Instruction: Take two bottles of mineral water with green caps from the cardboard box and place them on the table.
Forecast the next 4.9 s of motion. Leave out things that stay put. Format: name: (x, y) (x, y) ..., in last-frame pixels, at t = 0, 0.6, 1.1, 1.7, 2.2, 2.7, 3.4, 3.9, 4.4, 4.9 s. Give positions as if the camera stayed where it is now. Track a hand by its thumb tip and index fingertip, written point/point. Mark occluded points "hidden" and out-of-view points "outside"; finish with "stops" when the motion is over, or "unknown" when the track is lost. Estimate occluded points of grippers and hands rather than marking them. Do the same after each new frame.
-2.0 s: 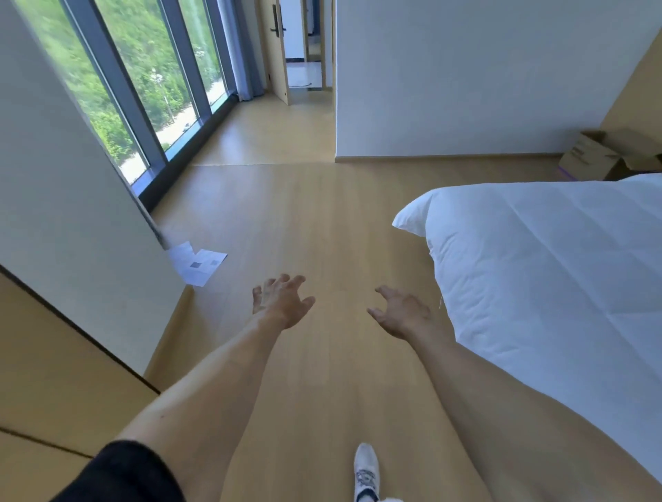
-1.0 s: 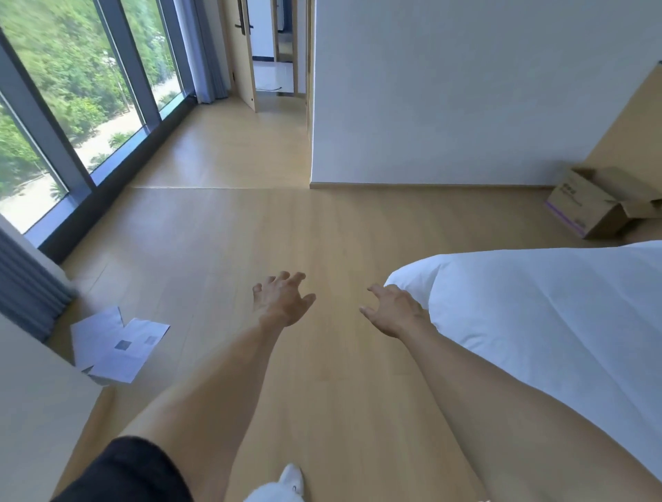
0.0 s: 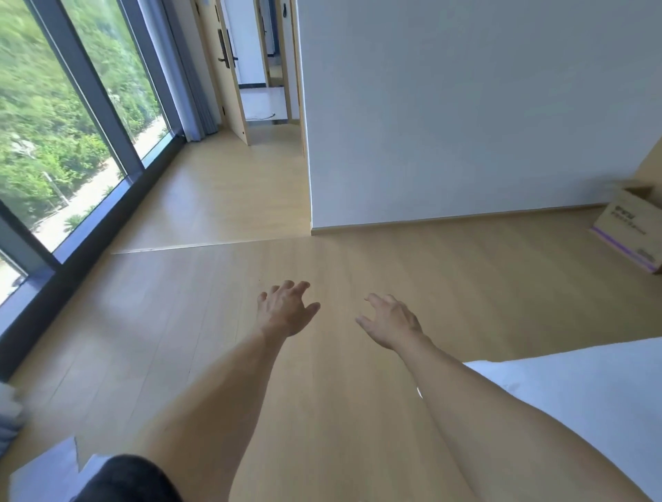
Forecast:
left hand: (317, 303)/(307, 284) (381, 230)/(376, 221) (433, 195)/(434, 189) (477, 168)/(476, 163) (518, 164)/(517, 161) (579, 148)/(581, 146) (630, 143)/(628, 142) (661, 140)/(659, 140) outside outside
right hand: (357, 315)/(367, 299) (411, 245)/(421, 238) (451, 210)/(466, 209) (495, 182)/(505, 182) (537, 178)/(547, 178) (600, 160)/(613, 162) (655, 155)/outside outside outside outside

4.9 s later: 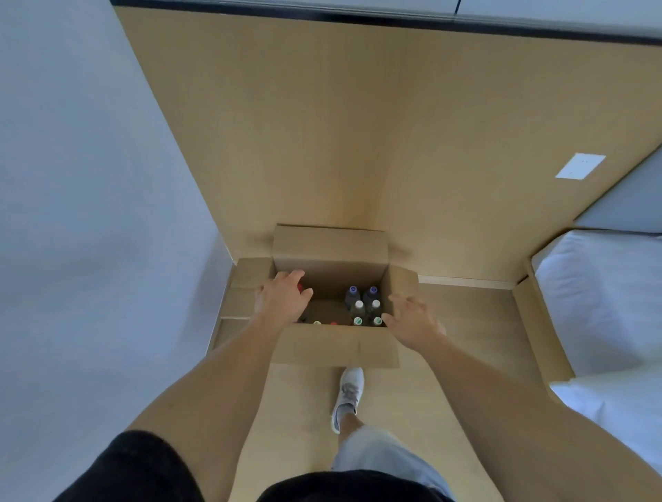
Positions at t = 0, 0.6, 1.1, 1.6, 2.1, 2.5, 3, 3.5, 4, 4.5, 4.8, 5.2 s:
green-label water bottle: hidden (318, 330) (318, 330) (318, 330) (318, 330) (318, 330) (318, 330) (321, 329) (322, 314) (323, 272) (321, 264) (328, 271)
green-label water bottle: (357, 320) (357, 320) (357, 320) (357, 320) (357, 320) (357, 320) (357, 320) (352, 324) (350, 314) (343, 279) (341, 269) (349, 275)
left hand: (309, 287)/(301, 271) (317, 249)/(312, 240) (310, 286)/(305, 279) (306, 301)/(303, 294) (320, 311)/(317, 303) (317, 319)/(315, 310) (319, 334)/(322, 320) (315, 331)/(323, 323) (321, 315)/(324, 305) (326, 265)/(329, 260) (328, 244)/(329, 249) (335, 240)/(336, 255)
right hand: (385, 314)/(391, 299) (357, 258)/(361, 252) (351, 295)/(356, 292) (345, 315)/(351, 311) (355, 316)/(359, 312) (352, 319)/(356, 313) (353, 330)/(353, 319) (356, 332)/(351, 320) (353, 320)/(350, 308) (351, 281)/(345, 269) (349, 258)/(343, 257) (352, 247)/(345, 257)

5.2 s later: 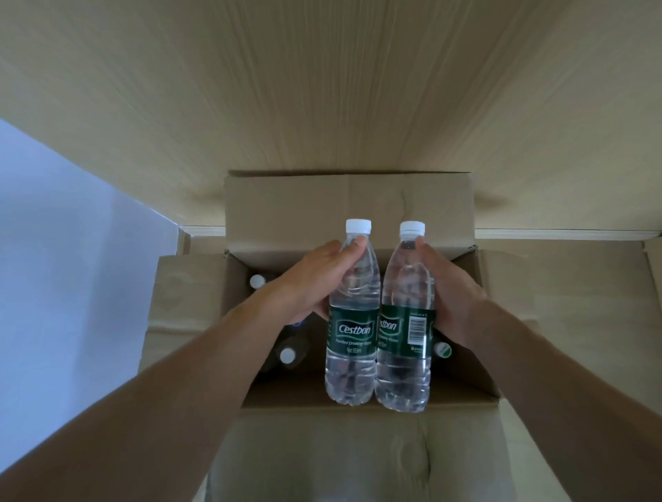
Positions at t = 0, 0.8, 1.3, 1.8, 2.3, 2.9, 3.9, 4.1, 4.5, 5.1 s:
green-label water bottle: (354, 316) (379, 326) (563, 229) hidden hidden hidden hidden hidden hidden hidden
green-label water bottle: (407, 321) (447, 334) outside hidden hidden hidden hidden hidden hidden hidden
left hand: (370, 235)/(368, 260) (413, 295)/(396, 266) outside/(566, 92) unknown
right hand: (412, 241)/(392, 265) (450, 294)/(428, 272) outside/(632, 174) unknown

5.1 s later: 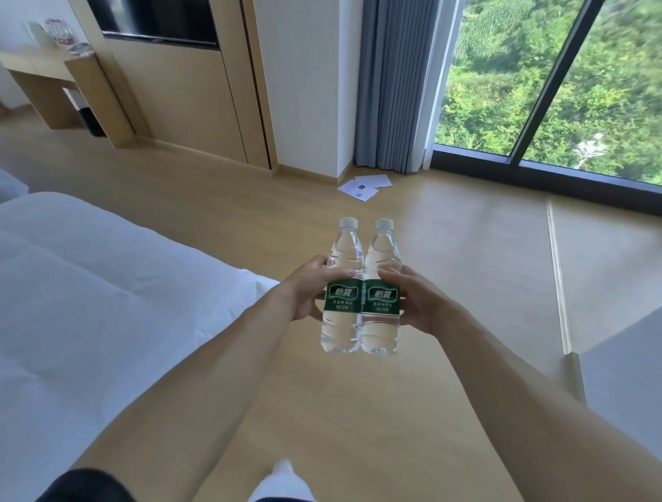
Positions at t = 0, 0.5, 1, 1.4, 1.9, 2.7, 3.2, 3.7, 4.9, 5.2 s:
green-label water bottle: (343, 290) (332, 213) (309, 158) (297, 131) (266, 121) (198, 91) (169, 84) (148, 83) (83, 78) (71, 74)
green-label water bottle: (382, 291) (359, 214) (330, 158) (315, 131) (281, 116) (214, 93) (182, 84) (161, 84) (95, 78) (82, 72)
left hand: (356, 274)/(345, 272) (340, 196)/(334, 202) (314, 143)/(310, 148) (302, 117)/(294, 123) (267, 106)/(258, 115) (199, 81)/(192, 85) (168, 75)/(164, 80) (146, 75)/(140, 78) (80, 71)/(77, 74) (67, 65)/(64, 70)
right hand: (376, 277)/(375, 273) (355, 202)/(356, 204) (327, 149)/(328, 150) (311, 123)/(310, 124) (276, 109)/(274, 112) (208, 87)/(208, 89) (177, 77)/(175, 80) (154, 78)/(153, 82) (88, 72)/(90, 76) (75, 67)/(78, 72)

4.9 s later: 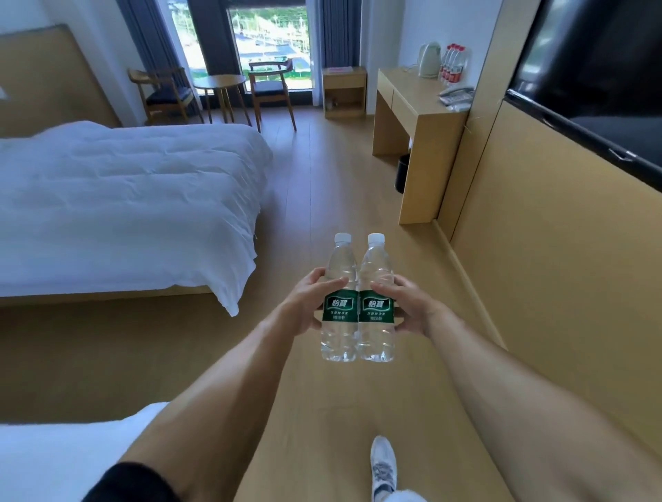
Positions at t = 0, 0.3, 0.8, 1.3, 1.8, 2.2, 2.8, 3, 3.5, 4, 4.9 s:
green-label water bottle: (340, 301) (344, 248) (337, 212) (314, 166) (309, 146) (313, 125) (322, 110) (325, 100) (340, 88) (358, 74) (416, 66)
green-label water bottle: (376, 302) (373, 248) (362, 210) (335, 164) (327, 144) (329, 124) (336, 110) (337, 100) (351, 89) (369, 76) (420, 69)
left hand: (349, 283)/(341, 277) (351, 228)/(342, 228) (343, 195)/(335, 199) (319, 151)/(315, 155) (313, 133)/(309, 138) (316, 113)/(312, 119) (325, 101)/(323, 106) (327, 90)/(327, 95) (343, 79)/(343, 83) (361, 66)/(361, 71) (419, 60)/(422, 63)
right hand: (368, 287)/(372, 284) (367, 235)/(368, 236) (355, 199)/(357, 203) (330, 152)/(333, 158) (322, 134)/(325, 140) (325, 115)/(326, 121) (332, 103)/(334, 109) (334, 93)/(336, 99) (349, 82)/(350, 88) (368, 69)/(368, 75) (420, 63)/(426, 66)

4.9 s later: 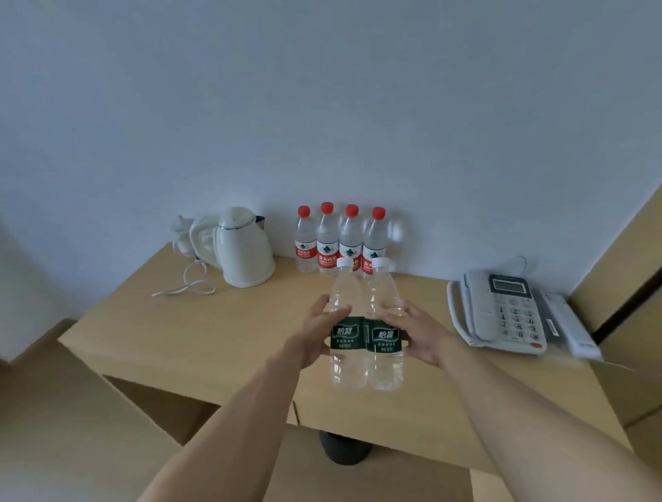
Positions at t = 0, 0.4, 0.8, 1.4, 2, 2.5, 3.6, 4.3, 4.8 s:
green-label water bottle: (348, 328) (385, 306) (393, 286) (390, 287) (391, 280) (398, 271) (398, 245) stops
green-label water bottle: (384, 330) (418, 314) (423, 293) (419, 292) (421, 286) (426, 288) (427, 286) (421, 285) (426, 262)
left hand: (351, 309)/(344, 303) (392, 297)/(387, 281) (396, 295)/(391, 266) (392, 299)/(386, 269) (399, 259)/(399, 241) (403, 246)/(407, 232) (403, 216)/(400, 209) (387, 216)/(403, 210) (379, 221)/(404, 209)
right hand: (376, 318)/(377, 307) (409, 314)/(423, 295) (416, 302)/(429, 277) (416, 306)/(428, 275) (421, 277)/(427, 255) (427, 280)/(437, 261) (432, 278)/(440, 261) (423, 275)/(430, 257) (429, 248)/(435, 234)

